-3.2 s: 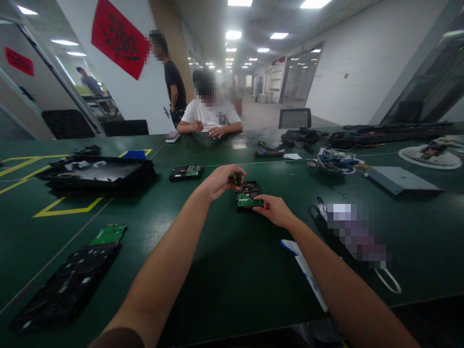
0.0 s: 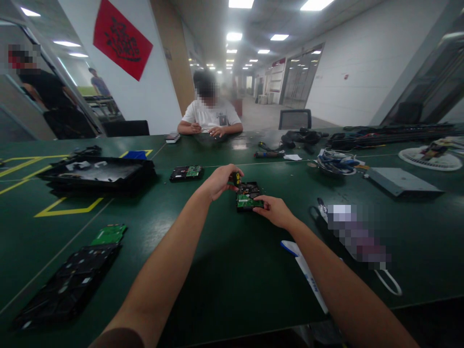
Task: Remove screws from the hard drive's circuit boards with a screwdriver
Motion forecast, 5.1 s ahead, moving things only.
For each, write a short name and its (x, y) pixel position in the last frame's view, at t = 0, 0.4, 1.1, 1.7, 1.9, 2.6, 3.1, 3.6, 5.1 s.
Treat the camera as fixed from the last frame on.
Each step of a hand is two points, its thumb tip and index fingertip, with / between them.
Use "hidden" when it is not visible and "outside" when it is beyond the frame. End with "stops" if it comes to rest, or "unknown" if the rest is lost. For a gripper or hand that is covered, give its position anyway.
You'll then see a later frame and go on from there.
black and yellow screwdriver: (236, 180) (234, 178) (237, 180) (237, 180) (238, 178) (236, 174) (236, 171) stops
left hand: (238, 169)/(243, 173) (238, 169)/(242, 173) (241, 169)/(245, 173) (242, 170)/(244, 174) (243, 168)/(243, 171) (241, 168)/(243, 164) stops

